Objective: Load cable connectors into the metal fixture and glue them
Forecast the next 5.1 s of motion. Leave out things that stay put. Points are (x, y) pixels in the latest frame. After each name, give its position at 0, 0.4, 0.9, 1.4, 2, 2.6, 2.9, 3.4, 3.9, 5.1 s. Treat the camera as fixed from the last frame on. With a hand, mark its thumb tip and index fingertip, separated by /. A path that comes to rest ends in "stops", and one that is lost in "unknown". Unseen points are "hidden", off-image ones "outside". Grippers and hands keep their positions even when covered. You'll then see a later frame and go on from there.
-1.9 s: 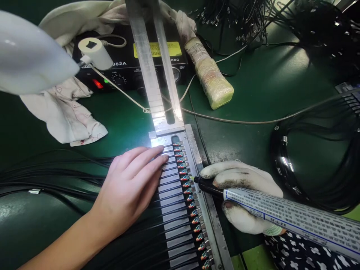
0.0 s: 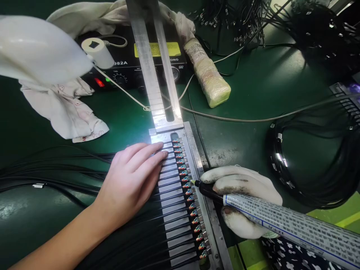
printed glue tube with black nozzle: (281, 219) (284, 222) (281, 218) (288, 224) (284, 231) (288, 236) (289, 235) (288, 232) (290, 232) (299, 250)
left hand: (157, 169)/(168, 154) (157, 168)/(168, 154) (158, 168)/(169, 154) (156, 169)/(168, 155) (157, 169)/(167, 155) (156, 169)/(168, 155) (157, 168)/(168, 154) (158, 170)/(169, 155) (168, 231)/(176, 195) (153, 232)/(176, 199)
right hand: (223, 203)/(215, 195) (225, 202)/(217, 198) (222, 203)/(215, 194) (225, 207)/(221, 197) (226, 210)/(219, 204) (228, 216)/(220, 208) (228, 214)/(220, 208) (228, 211)/(220, 205) (227, 216)/(222, 205) (231, 226)/(224, 218)

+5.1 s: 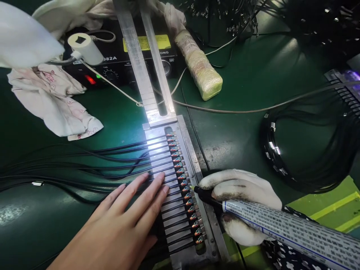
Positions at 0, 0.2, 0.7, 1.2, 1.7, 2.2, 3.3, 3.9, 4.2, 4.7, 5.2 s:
printed glue tube with black nozzle: (280, 225) (280, 224) (277, 219) (301, 260) (285, 241) (291, 247) (298, 269) (298, 267) (300, 267) (299, 266) (296, 261)
right hand: (221, 209)/(213, 202) (223, 206)/(213, 200) (220, 202)/(211, 196) (240, 242)/(229, 220) (224, 217)/(215, 211) (224, 222)/(217, 215) (226, 238)/(222, 227) (228, 237)/(220, 224) (229, 237)/(223, 225) (229, 238)/(224, 227) (231, 242)/(221, 221)

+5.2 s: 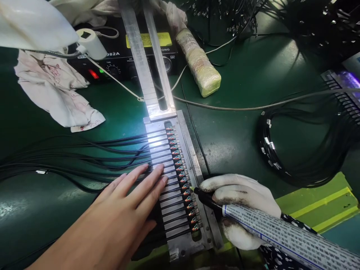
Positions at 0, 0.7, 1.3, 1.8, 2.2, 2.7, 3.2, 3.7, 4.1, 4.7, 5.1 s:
printed glue tube with black nozzle: (280, 234) (294, 258) (287, 248) (289, 253) (290, 253) (285, 247) (287, 247) outside (299, 269) outside outside
right hand: (223, 221)/(215, 205) (231, 239)/(221, 220) (225, 231)/(216, 213) (227, 232)/(220, 220) (228, 231)/(218, 218) (224, 229)/(217, 212) (223, 226)/(217, 212) (241, 250)/(232, 231) (228, 236)/(221, 226) (231, 240)/(222, 230) (231, 243)/(222, 230)

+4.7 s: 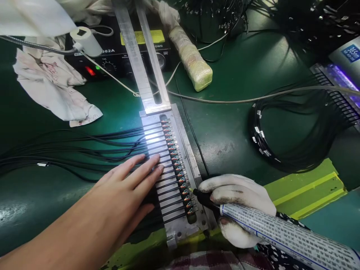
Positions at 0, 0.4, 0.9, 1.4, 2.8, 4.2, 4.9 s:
printed glue tube with black nozzle: (277, 232) (278, 232) (276, 229) (278, 230) (285, 253) (284, 248) (293, 266)
right hand: (220, 214)/(212, 206) (220, 216)/(212, 206) (218, 213)/(212, 203) (218, 213)/(212, 202) (222, 233)/(215, 221) (220, 225)/(214, 213) (224, 234)/(218, 223)

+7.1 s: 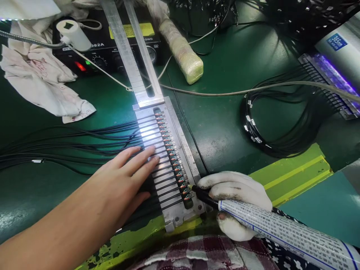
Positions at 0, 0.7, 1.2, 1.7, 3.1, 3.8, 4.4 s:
printed glue tube with black nozzle: (276, 227) (278, 232) (290, 244) (281, 240) (283, 243) (284, 243) (285, 245)
right hand: (218, 211)/(211, 202) (220, 214)/(212, 205) (227, 228)/(220, 214) (221, 220)/(214, 210) (222, 223)/(214, 214) (222, 222)/(215, 211) (222, 228)/(215, 216)

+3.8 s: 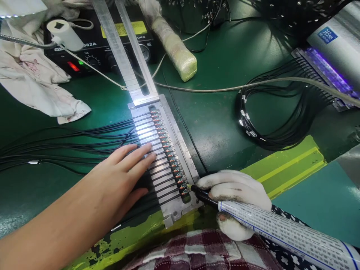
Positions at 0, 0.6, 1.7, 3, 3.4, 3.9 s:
printed glue tube with black nozzle: (275, 227) (276, 230) (279, 233) (278, 233) (281, 237) (281, 237)
right hand: (217, 212)/(210, 202) (217, 218)/(211, 208) (221, 221)/(213, 212) (219, 223)/(211, 212) (224, 227)/(215, 215) (221, 224)/(214, 214)

